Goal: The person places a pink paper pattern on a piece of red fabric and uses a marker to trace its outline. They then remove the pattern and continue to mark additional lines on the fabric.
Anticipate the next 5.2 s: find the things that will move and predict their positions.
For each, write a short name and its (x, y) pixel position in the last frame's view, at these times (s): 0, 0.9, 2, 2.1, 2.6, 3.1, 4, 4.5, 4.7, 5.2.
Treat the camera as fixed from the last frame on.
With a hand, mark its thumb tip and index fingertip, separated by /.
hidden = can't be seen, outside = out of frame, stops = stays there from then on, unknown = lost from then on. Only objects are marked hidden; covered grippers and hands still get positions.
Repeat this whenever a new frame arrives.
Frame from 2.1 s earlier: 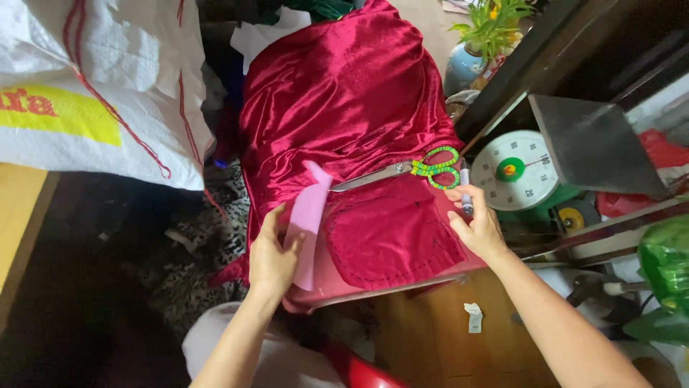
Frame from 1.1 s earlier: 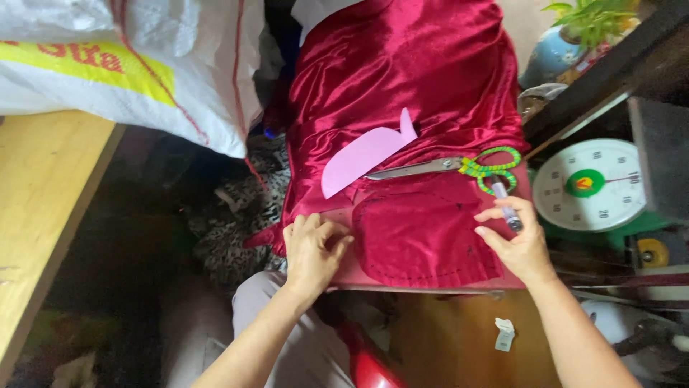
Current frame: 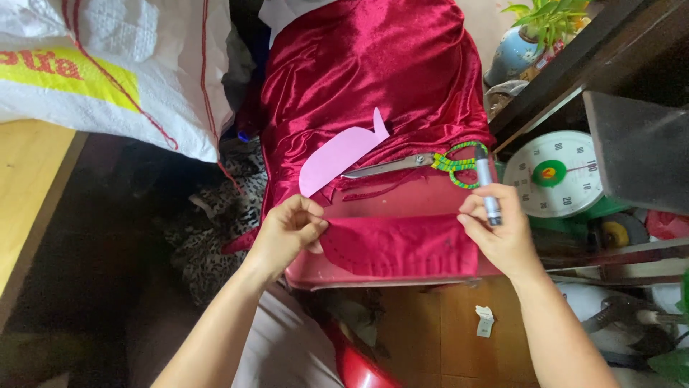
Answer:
silver marker with black tip: (487, 185) (453, 188) (439, 222) (436, 227) (444, 215) (447, 216) (441, 220) (439, 220) (439, 216) (465, 204)
small cut piece of red fabric: (401, 246) (381, 241) (387, 243) (385, 243) (388, 234) (392, 240) (389, 241) (386, 237) (386, 237) (390, 242)
left hand: (325, 225)/(322, 213) (347, 268)/(344, 267) (354, 267)/(353, 258) (353, 270)/(352, 260) (349, 253)/(344, 251) (349, 252)/(347, 250) (352, 256)/(353, 248) (352, 250)/(351, 248) (350, 248)/(350, 246) (376, 262)/(374, 257)
right hand: (463, 218)/(478, 191) (447, 217)/(445, 195) (432, 258)/(434, 237) (436, 261)/(432, 244) (437, 243)/(437, 223) (442, 246)/(441, 225) (437, 252)/(435, 231) (433, 247)/(432, 228) (434, 245)/(432, 226) (450, 229)/(456, 209)

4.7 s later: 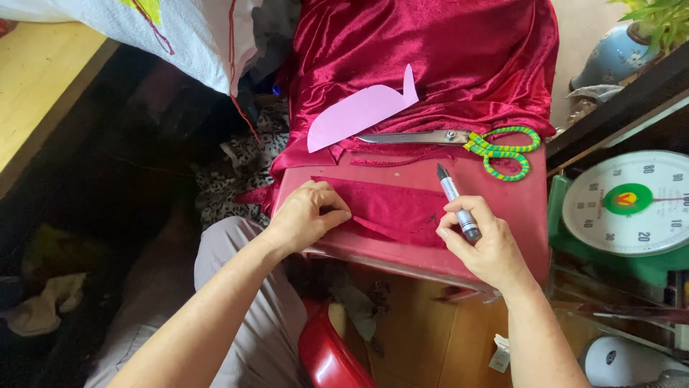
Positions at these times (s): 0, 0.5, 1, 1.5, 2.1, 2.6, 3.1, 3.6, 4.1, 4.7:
silver marker with black tip: (458, 203) (495, 195) (505, 192) (486, 172) (474, 175) (474, 174) (477, 172) (485, 174) (539, 183) (469, 171)
small cut piece of red fabric: (386, 211) (389, 217) (389, 221) (393, 218) (394, 217) (392, 213) (388, 212) (386, 209) (400, 231) (384, 220)
left hand: (346, 216)/(348, 215) (370, 237)/(369, 232) (418, 198)/(417, 185) (422, 196)/(422, 192) (419, 196)/(420, 189) (330, 178)/(333, 170) (311, 179)/(316, 169) (320, 179)/(322, 173) (309, 189)/(305, 193) (322, 189)/(319, 182)
right hand: (444, 235)/(446, 212) (470, 222)/(481, 198) (476, 217)/(491, 194) (457, 202)/(470, 178) (454, 198)/(462, 181) (456, 202)/(462, 182) (456, 199)/(466, 178) (460, 197)/(474, 179) (501, 221)/(534, 194) (450, 203)/(456, 180)

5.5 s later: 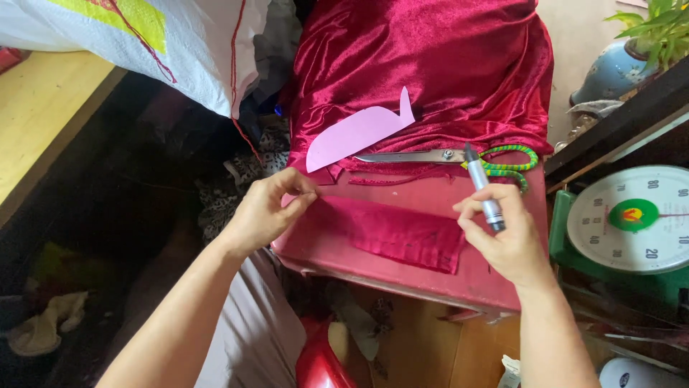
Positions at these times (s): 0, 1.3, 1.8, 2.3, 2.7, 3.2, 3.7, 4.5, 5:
silver marker with black tip: (484, 188) (519, 173) (469, 190) (494, 203) (503, 207) (493, 209) (481, 214) (518, 208) (511, 210)
small cut piece of red fabric: (393, 232) (412, 226) (396, 247) (394, 245) (394, 244) (394, 241) (395, 242) (383, 242) (384, 241)
left hand: (315, 200)/(315, 192) (339, 214)/(343, 213) (311, 199)/(313, 186) (323, 242)/(326, 226) (383, 270)/(388, 254) (405, 274)/(404, 272) (406, 279)/(400, 278) (457, 276)/(457, 274) (457, 271)/(461, 272)
right hand: (457, 221)/(471, 198) (486, 221)/(498, 196) (464, 225)/(457, 205) (471, 241)/(476, 218) (473, 245)/(487, 219) (470, 251)/(478, 220) (468, 263)/(469, 226) (496, 246)/(507, 217) (489, 252)/(500, 218)

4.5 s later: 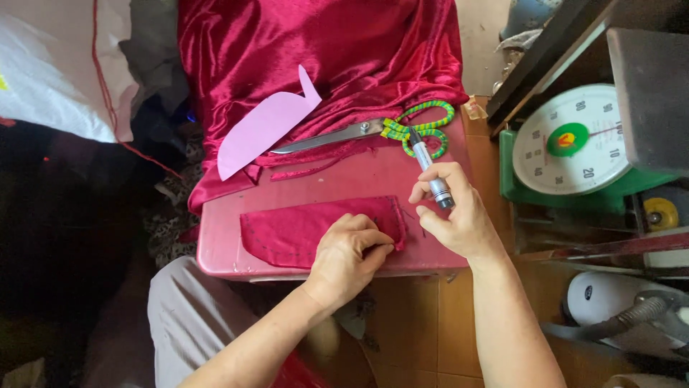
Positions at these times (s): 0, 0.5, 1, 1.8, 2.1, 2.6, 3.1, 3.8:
silver marker with black tip: (430, 168) (424, 171) (423, 171) (395, 179) (411, 162) (423, 156) (430, 158) (356, 174)
small cut piece of red fabric: (321, 231) (320, 230) (322, 232) (335, 235) (325, 233) (327, 232) (316, 226) (316, 226)
left hand: (388, 249)/(389, 246) (387, 244)/(392, 244) (390, 255)/(391, 251) (218, 252)/(217, 243) (221, 207)/(226, 202) (237, 221)/(235, 215) (215, 208)/(220, 182) (222, 211)/(223, 198)
right hand: (419, 210)/(420, 179) (414, 218)/(414, 182) (412, 207)/(415, 184) (388, 225)/(387, 194) (393, 200)/(404, 177) (391, 197)/(411, 163) (400, 195)/(416, 169) (367, 196)/(364, 199)

